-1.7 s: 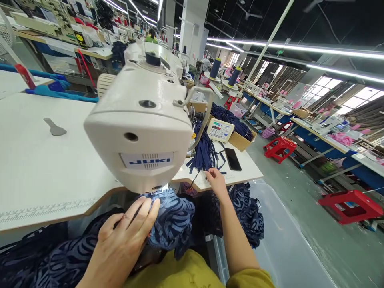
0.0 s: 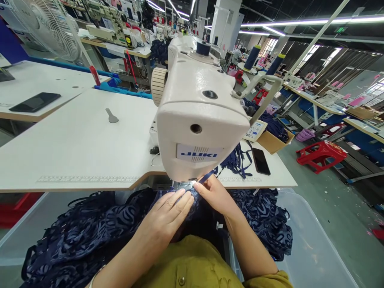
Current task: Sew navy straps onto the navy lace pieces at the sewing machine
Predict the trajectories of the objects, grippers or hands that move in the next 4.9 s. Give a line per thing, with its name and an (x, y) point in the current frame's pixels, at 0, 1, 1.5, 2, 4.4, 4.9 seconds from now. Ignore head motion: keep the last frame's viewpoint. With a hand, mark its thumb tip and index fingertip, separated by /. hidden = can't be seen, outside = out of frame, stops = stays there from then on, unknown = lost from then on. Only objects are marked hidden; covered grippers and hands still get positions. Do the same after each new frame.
navy lace bra piece: (191, 204) (191, 201) (195, 201) (194, 202) (183, 209) (165, 211)
left hand: (180, 216)/(196, 202) (188, 209)/(195, 195) (194, 202)/(194, 189) (193, 202)/(193, 188) (166, 208)/(165, 206) unknown
right hand: (195, 184)/(195, 180) (194, 178)/(193, 181) (194, 175)/(191, 181) (193, 174)/(184, 174) (187, 167)/(184, 166) (227, 158)/(223, 163)

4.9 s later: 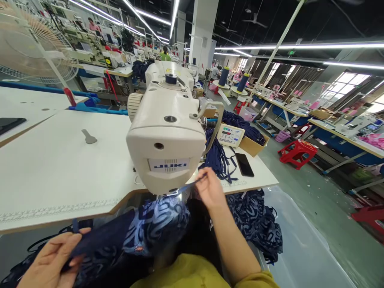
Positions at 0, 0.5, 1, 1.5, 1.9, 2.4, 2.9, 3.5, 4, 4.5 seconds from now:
navy lace bra piece: (150, 230) (164, 243) (168, 238) (171, 244) (169, 247) (175, 241) (176, 239) (176, 245) (179, 246) (176, 244)
navy strap: (192, 185) (204, 188) (176, 218) (174, 229) (173, 230) (178, 227) (184, 212) (197, 214) (197, 218) (190, 211)
right hand: (209, 167)/(206, 172) (207, 187)/(205, 190) (179, 223)/(175, 219) (176, 223)/(173, 222) (176, 229)/(170, 232) (179, 224)/(176, 226) (190, 209)/(189, 207) (186, 226)/(183, 227) (187, 228)/(184, 232) (180, 225)/(178, 228)

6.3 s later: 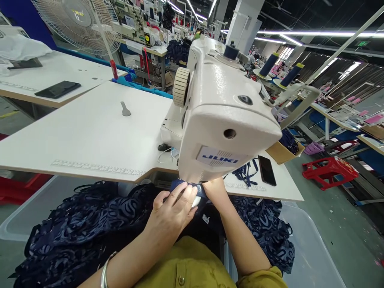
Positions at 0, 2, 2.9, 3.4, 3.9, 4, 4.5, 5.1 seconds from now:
navy lace bra piece: (199, 210) (210, 220) (191, 222) (187, 231) (193, 214) (196, 214) (197, 212) (197, 209)
left hand: (194, 203)/(201, 189) (192, 242)/(192, 222) (191, 228)/(193, 223) (184, 208)/(184, 204) (185, 206)/(198, 197) (185, 204)/(197, 194) (183, 201)/(195, 190) (183, 202)/(195, 189)
right hand: (199, 173)/(196, 178) (220, 209)/(222, 219) (200, 204)/(195, 209) (193, 203)/(190, 205) (202, 181)/(203, 180) stops

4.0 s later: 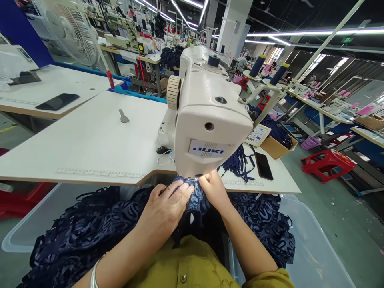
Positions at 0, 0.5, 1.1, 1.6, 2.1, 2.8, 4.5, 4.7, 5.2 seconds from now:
navy lace bra piece: (195, 208) (196, 206) (196, 203) (196, 203) (197, 198) (192, 202) (199, 199) (209, 204) (191, 219)
left hand: (184, 199)/(195, 190) (183, 197)/(194, 186) (183, 198)/(194, 185) (181, 197)/(192, 184) (194, 200)/(195, 185) (180, 201)/(194, 188) (197, 209)/(198, 184) (206, 217)/(204, 189) (191, 196)/(190, 191)
right hand: (201, 175)/(200, 175) (201, 174)/(201, 176) (201, 175)/(200, 178) (200, 174)/(198, 176) (202, 173)/(201, 175) (202, 176)/(201, 175) (212, 187)/(204, 196) (223, 192)/(216, 196) (225, 158)/(223, 159)

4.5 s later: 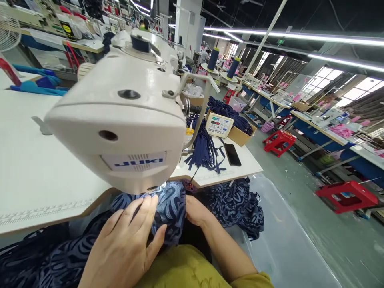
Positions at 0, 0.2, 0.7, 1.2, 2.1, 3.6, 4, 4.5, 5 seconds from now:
navy lace bra piece: (167, 212) (176, 216) (155, 242) (157, 234) (151, 231) (155, 230) (160, 224) (161, 224) (157, 225)
navy strap: hidden hidden (198, 150) (197, 161) (169, 187) hidden hidden hidden hidden
left hand: (162, 226)/(161, 197) (172, 233)/(166, 202) (151, 215)/(152, 207) (161, 218)/(159, 206) (151, 224)/(161, 212) (155, 212)/(161, 200) (157, 210)/(163, 197) (158, 211)/(161, 198) (159, 214)/(159, 199)
right hand: (183, 192)/(176, 203) (192, 196)/(186, 202) (194, 157)/(193, 158) (196, 159)/(192, 166) (163, 195)/(165, 188) (160, 181)/(156, 179) (159, 181)/(156, 178) (159, 181)/(154, 181) (157, 180)/(149, 170)

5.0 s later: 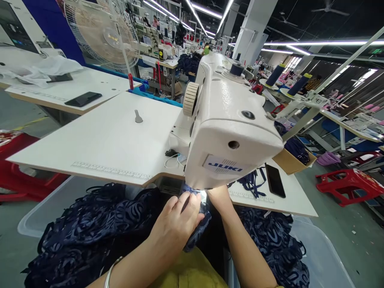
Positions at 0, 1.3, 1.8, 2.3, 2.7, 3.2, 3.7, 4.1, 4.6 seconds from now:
navy lace bra piece: (198, 220) (203, 217) (200, 224) (202, 228) (193, 231) (201, 219) (200, 216) (201, 217) (206, 207)
left hand: (201, 211)/(203, 197) (204, 209)/(205, 194) (201, 211)/(203, 197) (201, 217)/(209, 206) (192, 216)/(182, 227) (195, 213)/(206, 201) (194, 210)/(205, 199) (197, 208)/(205, 197) (196, 211)/(203, 197)
right hand: (203, 179)/(198, 168) (204, 179)/(199, 175) (208, 204)/(207, 206) (211, 214)/(207, 218) (201, 206)/(196, 205) (206, 188)/(207, 188) (209, 185)/(207, 182) (209, 185)/(207, 186) (219, 195)/(219, 197)

